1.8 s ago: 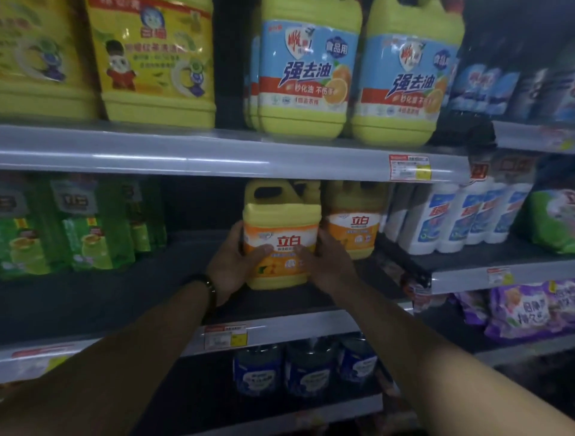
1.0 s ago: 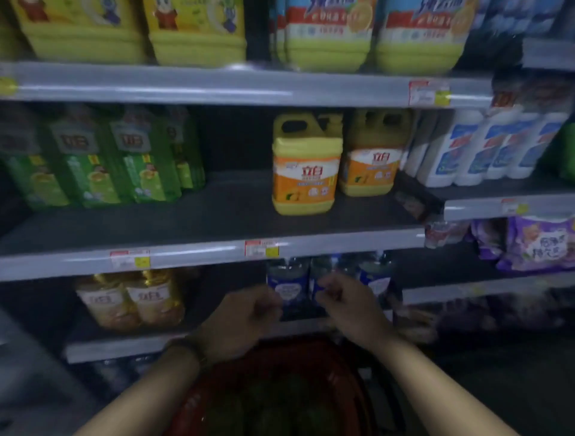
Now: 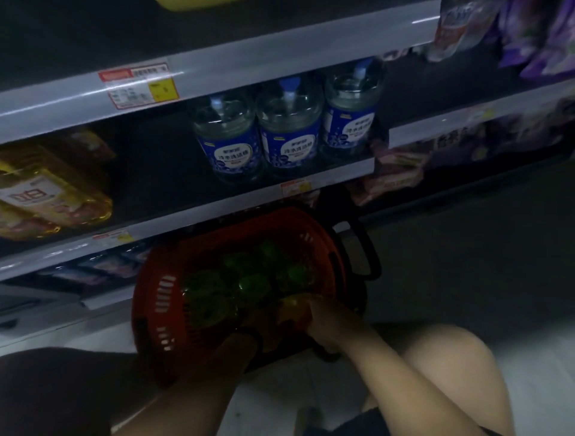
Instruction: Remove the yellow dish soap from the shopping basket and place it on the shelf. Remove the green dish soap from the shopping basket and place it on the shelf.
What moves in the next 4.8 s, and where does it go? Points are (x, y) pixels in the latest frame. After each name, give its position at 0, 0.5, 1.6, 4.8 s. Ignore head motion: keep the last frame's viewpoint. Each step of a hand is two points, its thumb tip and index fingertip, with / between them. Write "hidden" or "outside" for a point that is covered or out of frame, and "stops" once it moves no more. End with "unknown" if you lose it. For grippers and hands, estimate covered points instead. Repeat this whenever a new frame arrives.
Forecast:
yellow dish soap jug with orange label: (287, 315) (283, 315) (277, 262) hidden
left hand: (287, 321)/(273, 300) (278, 324)/(265, 305) (203, 215)/(204, 206) unknown
right hand: (297, 321)/(290, 307) (302, 313)/(305, 308) (297, 297)/(313, 204) unknown

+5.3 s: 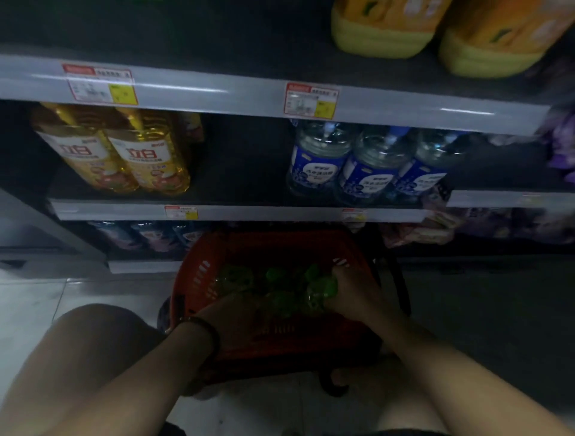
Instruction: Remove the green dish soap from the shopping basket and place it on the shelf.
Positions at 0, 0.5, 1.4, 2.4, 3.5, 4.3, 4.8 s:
green dish soap pump bottle: hidden (303, 288) outside outside outside stops
green dish soap pump bottle: (281, 303) (281, 303) (281, 303) (281, 303) (281, 303) (269, 304) (274, 301)

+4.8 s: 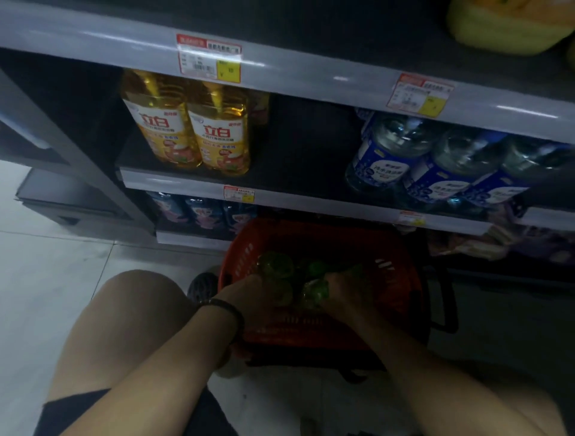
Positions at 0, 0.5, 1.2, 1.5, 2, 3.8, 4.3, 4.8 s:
green dish soap pump bottle: (314, 293) (332, 271) (241, 138) (216, 52) outside outside stops
green dish soap pump bottle: (278, 292) hidden hidden hidden hidden (267, 293) (268, 288) (268, 283)
right hand: (314, 295)/(323, 290) (337, 290)/(362, 274) (161, 177)/(203, 57) outside outside (271, 298)/(281, 270) unknown

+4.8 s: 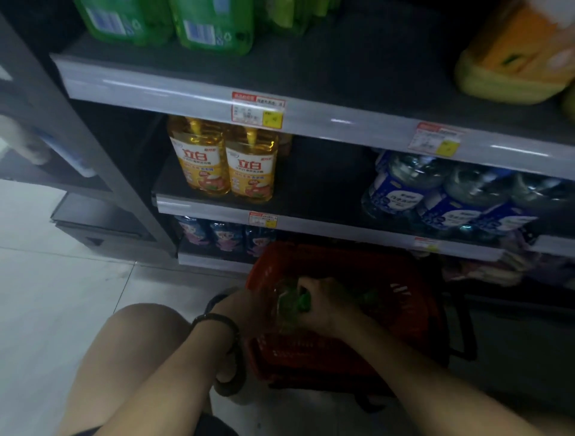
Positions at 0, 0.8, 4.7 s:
green dish soap pump bottle: (289, 306) (326, 217) outside
left hand: (275, 311)/(272, 294) (351, 236)/(335, 178) (290, 327)/(297, 276)
right hand: (288, 316)/(296, 295) (384, 210)/(406, 118) (300, 313)/(326, 301)

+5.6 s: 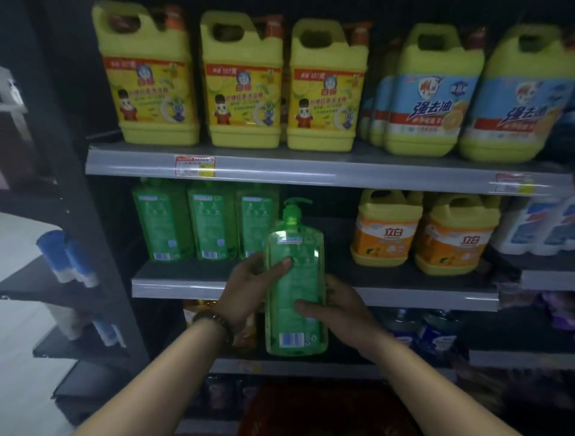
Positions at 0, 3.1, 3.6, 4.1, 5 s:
green dish soap pump bottle: (296, 286) hidden hidden (290, 198) (290, 198)
green dish soap pump bottle: hidden outside outside (316, 397) (293, 259)
right hand: (293, 304)/(299, 279) outside outside/(337, 419) (323, 435)/(325, 392) (322, 297)/(339, 254)

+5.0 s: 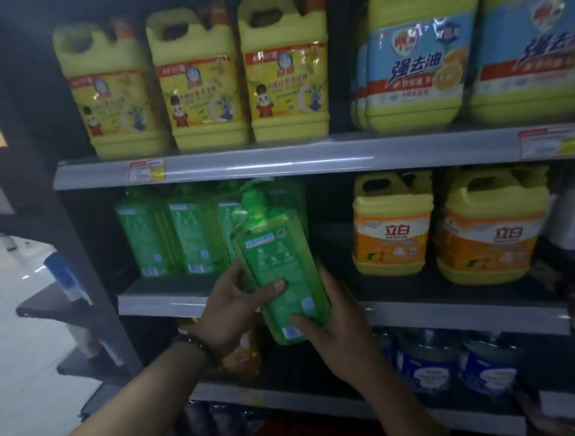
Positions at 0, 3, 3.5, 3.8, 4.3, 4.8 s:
green dish soap pump bottle: (280, 270) (294, 228) stops
green dish soap pump bottle: hidden hidden outside outside (303, 429) (301, 292)

